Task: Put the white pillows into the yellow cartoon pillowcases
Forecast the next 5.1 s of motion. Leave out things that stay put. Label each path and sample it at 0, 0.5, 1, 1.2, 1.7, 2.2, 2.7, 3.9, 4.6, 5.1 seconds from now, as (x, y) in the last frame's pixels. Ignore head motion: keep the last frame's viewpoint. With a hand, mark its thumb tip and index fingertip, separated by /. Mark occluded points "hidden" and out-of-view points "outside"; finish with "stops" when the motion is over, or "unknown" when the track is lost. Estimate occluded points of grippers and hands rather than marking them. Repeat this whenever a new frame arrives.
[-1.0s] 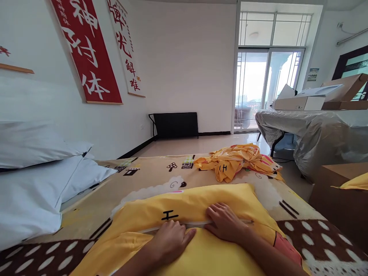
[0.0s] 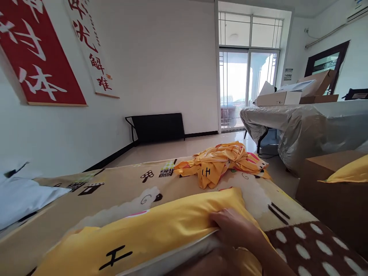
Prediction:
yellow cartoon pillowcase: (158, 239) (156, 241) (156, 239) (157, 239) (156, 246) (153, 247) stops
white pillow: (178, 259) (161, 269) (155, 275) outside outside outside stops
left hand: outside (226, 256)/(228, 257) (233, 258)/(232, 225) (231, 256)/(236, 231) (226, 238)/(229, 210) (233, 242)/(235, 229) (219, 220)/(220, 212) (229, 237)/(228, 220) (235, 242)/(238, 247) (227, 225)/(231, 211)
right hand: (223, 234)/(217, 236) (230, 225)/(219, 218) (224, 219)/(216, 215) (224, 215)/(217, 211) (233, 209)/(220, 195) (233, 208)/(223, 201) (233, 210)/(221, 199) (232, 207)/(226, 200) (222, 208)/(216, 205) (219, 207)/(214, 201)

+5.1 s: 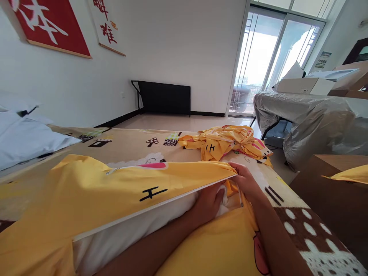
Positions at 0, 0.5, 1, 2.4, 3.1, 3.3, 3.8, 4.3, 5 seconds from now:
right hand: (223, 175)/(218, 169) (231, 178)/(223, 173) (231, 177)/(223, 172) (231, 180)/(223, 176) (230, 178)/(224, 175) (231, 180)/(225, 178) (230, 182)/(227, 183) (229, 181)/(226, 182) (225, 182)/(223, 181)

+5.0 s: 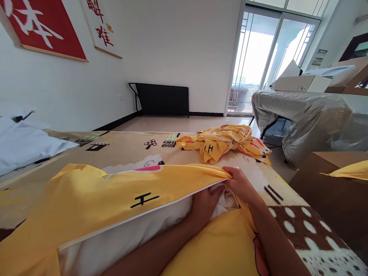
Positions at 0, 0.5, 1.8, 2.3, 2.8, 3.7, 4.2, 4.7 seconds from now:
yellow cartoon pillowcase: (152, 201) (153, 202) (153, 203) (152, 204) (152, 203) (157, 194) (132, 223) (86, 262)
white pillow: (132, 230) (133, 232) hidden (132, 232) (133, 232) (129, 228) (73, 274) hidden
right hand: (223, 182)/(221, 182) (220, 184)/(220, 185) (215, 184)/(215, 186) (215, 187)/(220, 191) (220, 189)/(223, 189) (233, 171)/(236, 161) (232, 176)/(234, 176) (237, 60)/(225, 61)

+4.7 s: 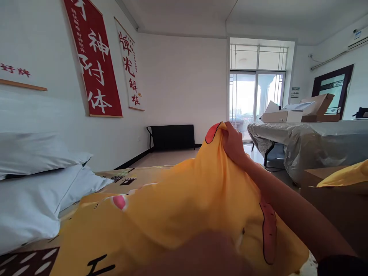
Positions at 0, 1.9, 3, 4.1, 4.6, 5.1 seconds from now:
yellow cartoon pillowcase: (181, 211) (142, 210) (155, 187) (171, 186) (172, 179) (170, 180)
right hand: (225, 133)/(221, 134) (218, 143)/(219, 146) (184, 249)/(183, 245) (209, 204)/(210, 203) (204, 207)/(203, 208) (217, 205)/(214, 201)

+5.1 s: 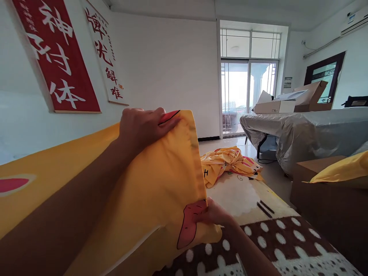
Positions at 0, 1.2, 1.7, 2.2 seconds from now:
yellow cartoon pillowcase: (112, 203) (104, 199) (106, 205) (113, 203)
left hand: (179, 119)/(153, 124) (166, 113)/(155, 117) (173, 122)/(165, 125) (181, 126)/(174, 131)
right hand: (195, 219)/(192, 213) (194, 227)/(190, 223) (206, 221)/(203, 215) (208, 215)/(204, 203)

